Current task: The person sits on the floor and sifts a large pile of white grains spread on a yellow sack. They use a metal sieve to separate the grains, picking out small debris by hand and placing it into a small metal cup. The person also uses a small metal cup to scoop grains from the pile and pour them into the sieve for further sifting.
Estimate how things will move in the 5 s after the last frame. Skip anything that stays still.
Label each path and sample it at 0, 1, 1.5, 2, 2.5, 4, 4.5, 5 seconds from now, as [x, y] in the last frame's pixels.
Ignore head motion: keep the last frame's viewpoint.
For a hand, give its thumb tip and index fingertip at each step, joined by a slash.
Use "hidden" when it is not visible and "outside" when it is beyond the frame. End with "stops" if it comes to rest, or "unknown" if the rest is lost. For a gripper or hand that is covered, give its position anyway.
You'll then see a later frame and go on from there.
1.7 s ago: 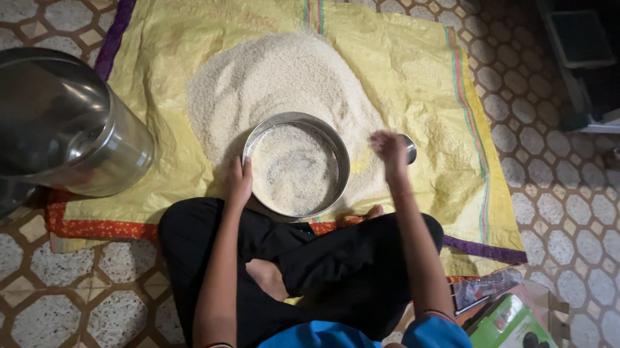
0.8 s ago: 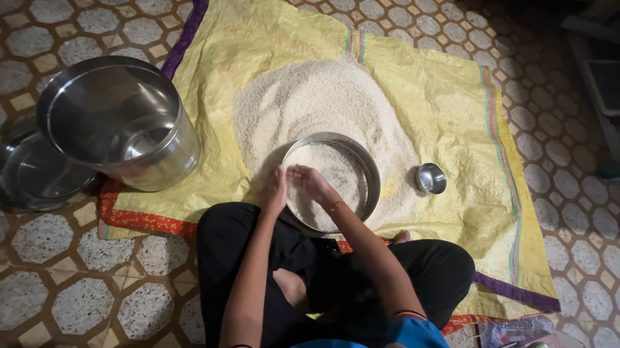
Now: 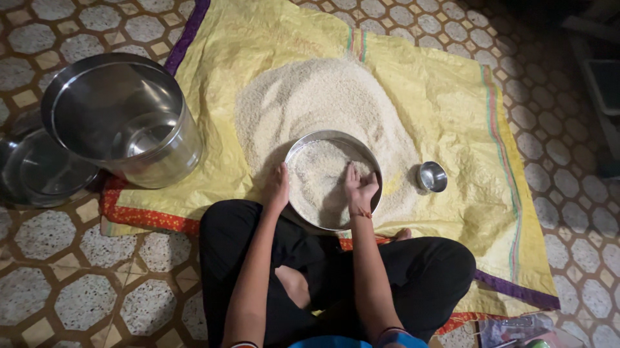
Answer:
round metal sieve: [332, 181] [326, 179] [319, 173] [322, 181] [318, 190] [335, 178] stops
left hand: [284, 168]/[280, 165] [283, 168]/[285, 169] [271, 169]/[278, 167] [258, 162]/[271, 153] [242, 164]/[264, 152] [257, 161]/[279, 151] stops
right hand: [374, 172]/[365, 170] [365, 188]/[375, 162] [374, 171]/[365, 167] [379, 167]/[364, 167] [369, 179]/[363, 180] [394, 176]/[387, 163] [394, 175]/[383, 162] [395, 176]/[387, 157]

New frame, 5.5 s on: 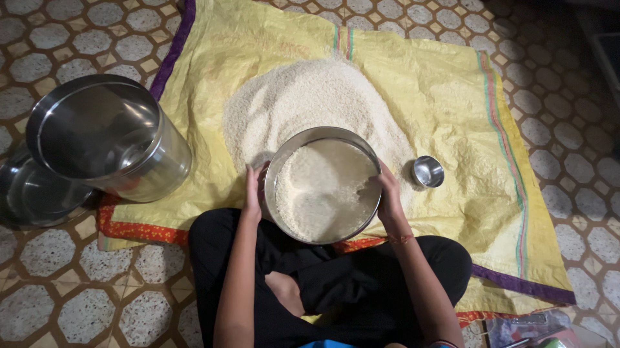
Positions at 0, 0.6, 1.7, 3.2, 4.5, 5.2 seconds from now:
round metal sieve: [323, 186] [321, 184] [316, 179] [328, 186] [332, 87] [242, 154]
left hand: [246, 166]/[268, 162] [255, 170]/[273, 165] [262, 168]/[262, 170] [285, 178]/[281, 170] [323, 135]/[343, 115] [207, 162]/[201, 158]
right hand: [376, 179]/[371, 159] [379, 175]/[370, 171] [367, 170]/[356, 170] [330, 155]/[340, 149] [399, 176]/[396, 173] [418, 167]/[433, 164]

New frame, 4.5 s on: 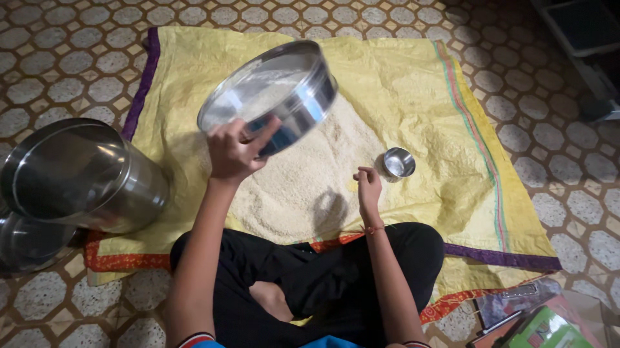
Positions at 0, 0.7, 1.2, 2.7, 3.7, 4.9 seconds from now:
round metal sieve: [269, 99] [209, 174] [203, 180] [109, 298] [95, 258] [95, 258]
small steel cup: [398, 162] [398, 158] [397, 154] [340, 204] [319, 175] [288, 69]
left hand: [267, 144]/[275, 123] [170, 187]/[166, 184] [162, 216]/[178, 221] outside [254, 175]/[248, 167] [262, 167]/[250, 147]
right hand: [361, 172]/[359, 169] [381, 160]/[396, 156] [399, 162]/[401, 159] [320, 199]/[335, 190] [303, 189]/[316, 157] [278, 67]/[284, 58]

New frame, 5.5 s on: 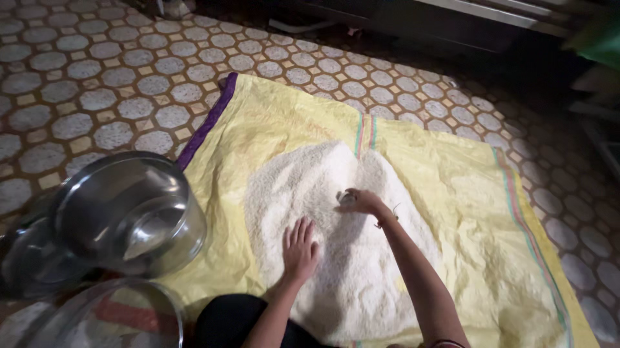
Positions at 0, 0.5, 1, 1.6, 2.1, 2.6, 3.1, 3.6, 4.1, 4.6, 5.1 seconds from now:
small steel cup: [347, 199] [346, 228] [399, 197] [397, 184] [360, 219] [340, 179] [302, 159] [335, 206] [393, 148] [349, 176] [364, 218]
left hand: [316, 242]/[311, 223] [304, 245]/[299, 230] stops
right hand: [340, 212]/[347, 193] [336, 243]/[347, 213] [402, 198]/[408, 189] [393, 191]/[401, 170] [366, 232]/[367, 209] [353, 191]/[342, 169] [306, 169]/[300, 150] [345, 213]/[337, 199] [398, 161]/[398, 150] [354, 184]/[351, 170] [378, 223]/[368, 207]

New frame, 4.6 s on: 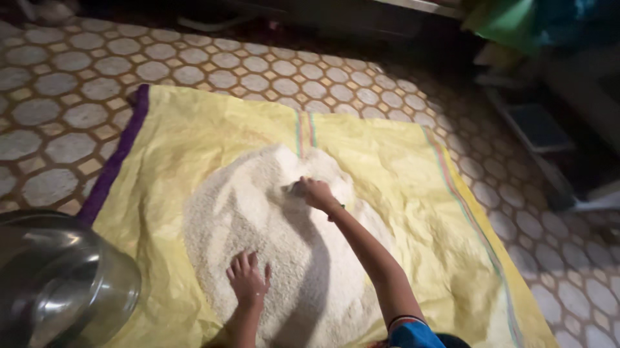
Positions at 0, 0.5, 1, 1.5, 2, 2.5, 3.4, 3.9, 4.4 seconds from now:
small steel cup: [299, 189] [313, 237] [280, 150] [276, 204] [326, 227] [351, 251] [335, 266] [308, 278] [304, 274]
left hand: [267, 264]/[253, 252] [260, 266]/[251, 254] [247, 267]/[245, 254] [255, 265]/[250, 253] [258, 266]/[248, 249] [256, 250]/[250, 240] [380, 279]/[377, 265] [277, 265]/[299, 259] [281, 267]/[296, 257]
right hand: [306, 195]/[301, 181] [328, 241]/[316, 226] [290, 151]/[288, 142] [289, 209]/[276, 195] [340, 236]/[335, 218] [346, 256]/[358, 239] [347, 265]/[330, 256] [323, 283]/[305, 279] [330, 275]/[336, 247]

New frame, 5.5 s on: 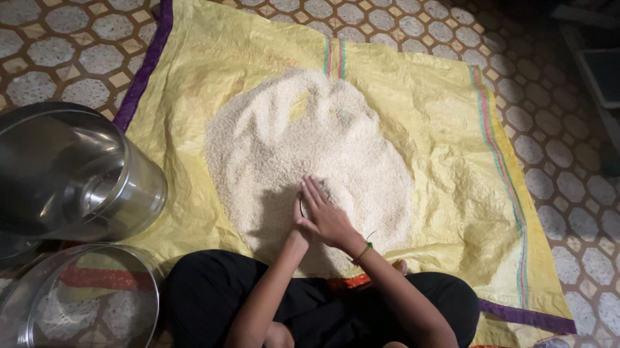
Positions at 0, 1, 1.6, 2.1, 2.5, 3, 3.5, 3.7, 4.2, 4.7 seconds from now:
round metal sieve: [79, 304] [79, 304] [79, 304] [76, 341] [226, 272] [303, 213] [330, 227] [337, 222] [345, 230] [344, 228]
small steel cup: [310, 205] [339, 206] [332, 224] [349, 218] [370, 208] [402, 204] [370, 209] [372, 208] [325, 217] [326, 217]
left hand: [296, 195]/[318, 187] [309, 179]/[318, 174] outside outside [137, 318]/[144, 307] [256, 198]/[252, 197] [283, 201]/[285, 186] [289, 196]/[291, 189] [301, 199]/[300, 189] [299, 198]/[301, 190]
right hand: [296, 221]/[306, 182] [353, 199]/[335, 188] [351, 216]/[328, 205] [366, 213]/[345, 200] [391, 205]/[369, 190] [427, 201]/[403, 184] [400, 200]/[369, 189] [398, 199]/[372, 189] [316, 234]/[316, 210] [312, 234]/[315, 207]

